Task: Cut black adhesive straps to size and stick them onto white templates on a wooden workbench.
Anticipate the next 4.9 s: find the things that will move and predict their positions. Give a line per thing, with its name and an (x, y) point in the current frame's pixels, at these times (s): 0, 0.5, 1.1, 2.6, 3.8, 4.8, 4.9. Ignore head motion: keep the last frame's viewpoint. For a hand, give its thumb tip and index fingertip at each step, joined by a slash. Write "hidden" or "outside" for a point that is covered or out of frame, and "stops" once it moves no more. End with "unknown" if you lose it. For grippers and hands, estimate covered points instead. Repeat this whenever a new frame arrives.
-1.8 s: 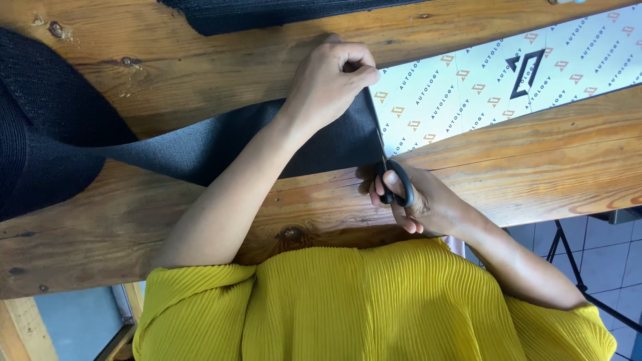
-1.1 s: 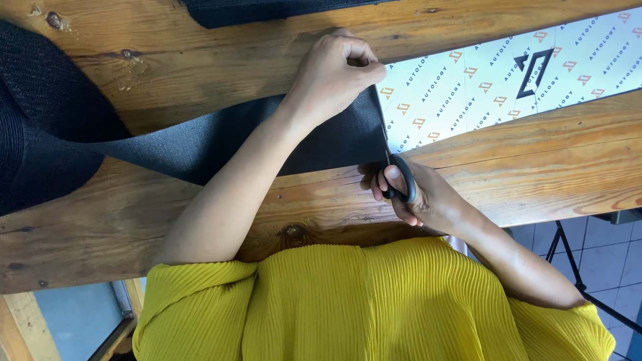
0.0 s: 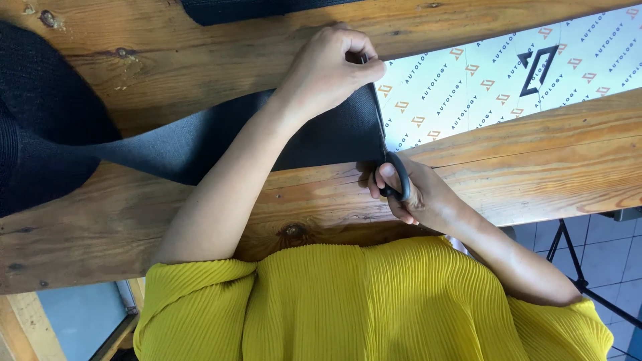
left hand: (382, 66)/(377, 74) (381, 69)/(368, 85) (378, 68)/(372, 81) (385, 72)/(381, 77) (386, 71)/(380, 79) (371, 93)/(363, 100) (372, 94)/(363, 103)

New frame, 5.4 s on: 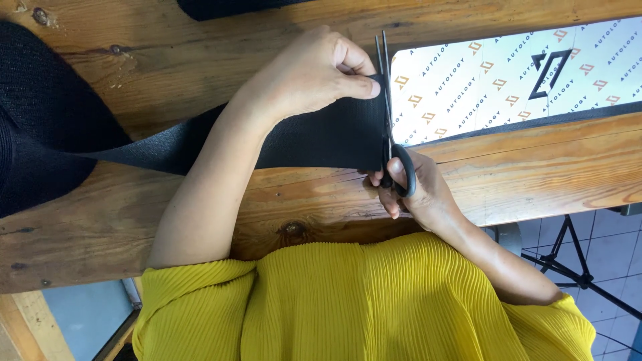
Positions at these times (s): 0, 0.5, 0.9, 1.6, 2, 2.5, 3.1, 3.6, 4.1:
black-handled scissors: (389, 136) (391, 133) (390, 130) (390, 115) (355, 191) (381, 169) (367, 170) (363, 157) (363, 157)
white logo-printed template: (545, 75) (545, 75) (545, 75) (545, 75) (545, 75) (545, 75) (545, 75) (545, 75) (553, 34)
left hand: (372, 92)/(333, 85) (372, 93)/(330, 80) (372, 91)/(331, 82) (378, 108)/(377, 111) (323, 43)/(312, 38) (316, 87)/(319, 42) (235, 86)/(255, 99) (239, 115)/(234, 78) (318, 71)/(316, 45)
right hand: (394, 160)/(381, 184) (394, 157)/(379, 182) (393, 156)/(379, 179) (387, 143)/(387, 169) (371, 215)/(376, 207) (404, 176)/(408, 150) (393, 171)/(393, 137) (391, 110)/(394, 86) (370, 73)/outside

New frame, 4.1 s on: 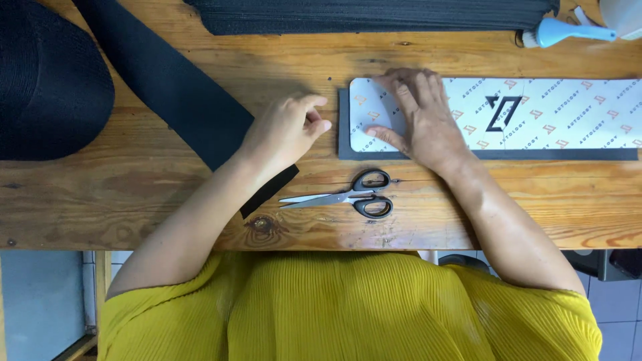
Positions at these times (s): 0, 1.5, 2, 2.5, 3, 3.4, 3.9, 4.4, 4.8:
white logo-printed template: (501, 113) (502, 125) (498, 121) (498, 121) (498, 121) (498, 121) (498, 121) (507, 127) (496, 130)
cut black strap piece: (498, 154) (498, 154) (498, 154) (498, 154) (498, 154) (498, 154) (498, 154) (506, 165) (507, 181)
large roll of black strap: (48, 78) (48, 78) (48, 78) (48, 78) (66, 40) (76, 34) (59, 49) stops
left hand: (325, 124)/(327, 105) (345, 120)/(349, 74) (315, 92)/(322, 69) (231, 109)/(189, 59) (127, 140)/(147, 55) (76, 110)/(97, 64) (290, 103)/(286, 51) (383, 124)/(371, 71) (367, 109)/(342, 113)
right hand: (367, 133)/(381, 79) (368, 123)/(382, 70) (369, 113)/(379, 69) (366, 116)/(378, 69) (364, 116)/(378, 71) (365, 116)/(379, 70) (368, 112)/(380, 68) (380, 113)/(404, 58) (373, 107)/(393, 52)

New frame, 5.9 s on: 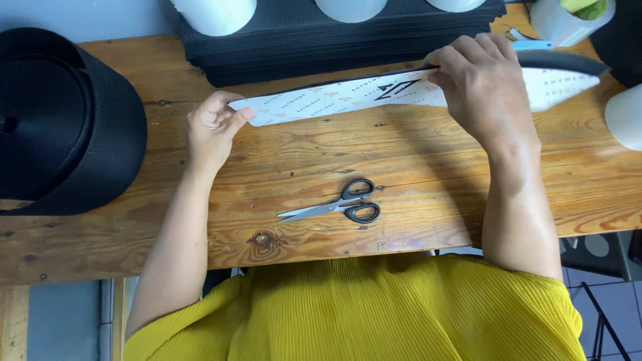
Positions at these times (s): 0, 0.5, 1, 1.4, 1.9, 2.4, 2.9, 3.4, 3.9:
white logo-printed template: (399, 92) (394, 99) (387, 101) (385, 103) (383, 97) (381, 95) (374, 81) (351, 86) (357, 76)
cut black strap piece: (399, 73) (391, 79) (387, 83) (384, 79) (381, 75) (379, 73) (366, 66) (353, 58) (358, 54)
left hand: (251, 111)/(245, 103) (252, 114)/(245, 108) (260, 120)/(255, 113) (257, 114)/(251, 110) (253, 111)/(249, 101) (253, 112)/(248, 103) (244, 96)/(243, 90) (219, 93)/(209, 93) (222, 91)/(215, 86)
right hand: (431, 69)/(433, 61) (428, 86)/(429, 76) (416, 90)/(435, 84) (420, 91)/(443, 88) (423, 86)/(436, 80) (437, 87)/(455, 76) (476, 74)/(500, 52) (487, 81)/(492, 64) (502, 56)/(507, 46)

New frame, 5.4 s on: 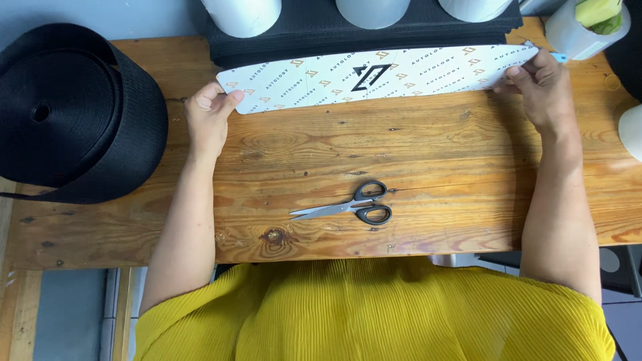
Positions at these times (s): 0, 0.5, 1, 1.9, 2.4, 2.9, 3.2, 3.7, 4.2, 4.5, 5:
white logo-printed template: (372, 77) (371, 83) (367, 86) (369, 82) (367, 80) (381, 85) (383, 88) (384, 88) (385, 89) (385, 88) (375, 87)
left hand: (242, 94)/(239, 87) (241, 97)/(236, 89) (239, 98)/(233, 93) (240, 95)/(235, 87) (238, 93)/(233, 87) (252, 101)/(243, 95) (254, 103)/(241, 100) (256, 105)/(241, 102) (259, 106)/(242, 104) (259, 105)/(243, 103) (248, 99)/(235, 96)
right hand: (510, 67)/(513, 67) (510, 70)/(514, 71) (503, 74)/(509, 74) (505, 73)/(514, 75) (503, 72)/(517, 76) (508, 72)/(510, 74) (509, 74)/(510, 74) (509, 74)/(512, 75) (510, 76)/(513, 76) (510, 76)/(512, 76) (507, 81)/(522, 84)

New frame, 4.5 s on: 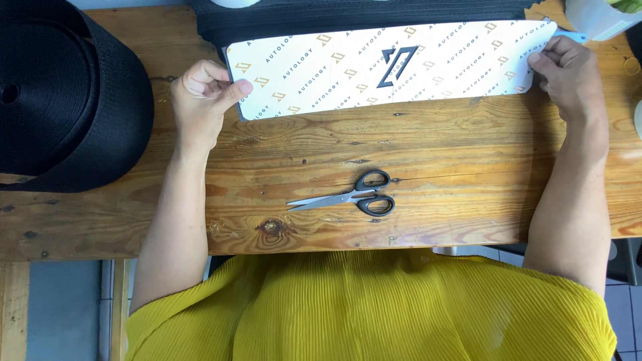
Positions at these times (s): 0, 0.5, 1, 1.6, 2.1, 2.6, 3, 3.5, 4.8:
white logo-printed template: (393, 67) (382, 66) (361, 75) (353, 79) (351, 84) (350, 86) (350, 87) (359, 82) (353, 92)
cut black strap piece: (389, 69) hidden hidden (356, 82) (354, 86) (353, 89) (352, 90) hidden hidden
left hand: (252, 85)/(234, 83) (239, 79)/(224, 75) (217, 77)/(213, 71) (213, 78)/(209, 72) (215, 80)/(210, 74) (215, 81)/(210, 73) (215, 81)/(208, 72) (222, 80)/(215, 75) (220, 90)/(213, 82)
right hand: (530, 55)/(532, 56) (526, 61)/(544, 65) (521, 71)/(538, 75) (515, 79)/(524, 83) (509, 89)/(518, 89) (507, 91)/(516, 91) (501, 94)/(508, 94) (506, 80)/(508, 76) (494, 86)/(498, 82)

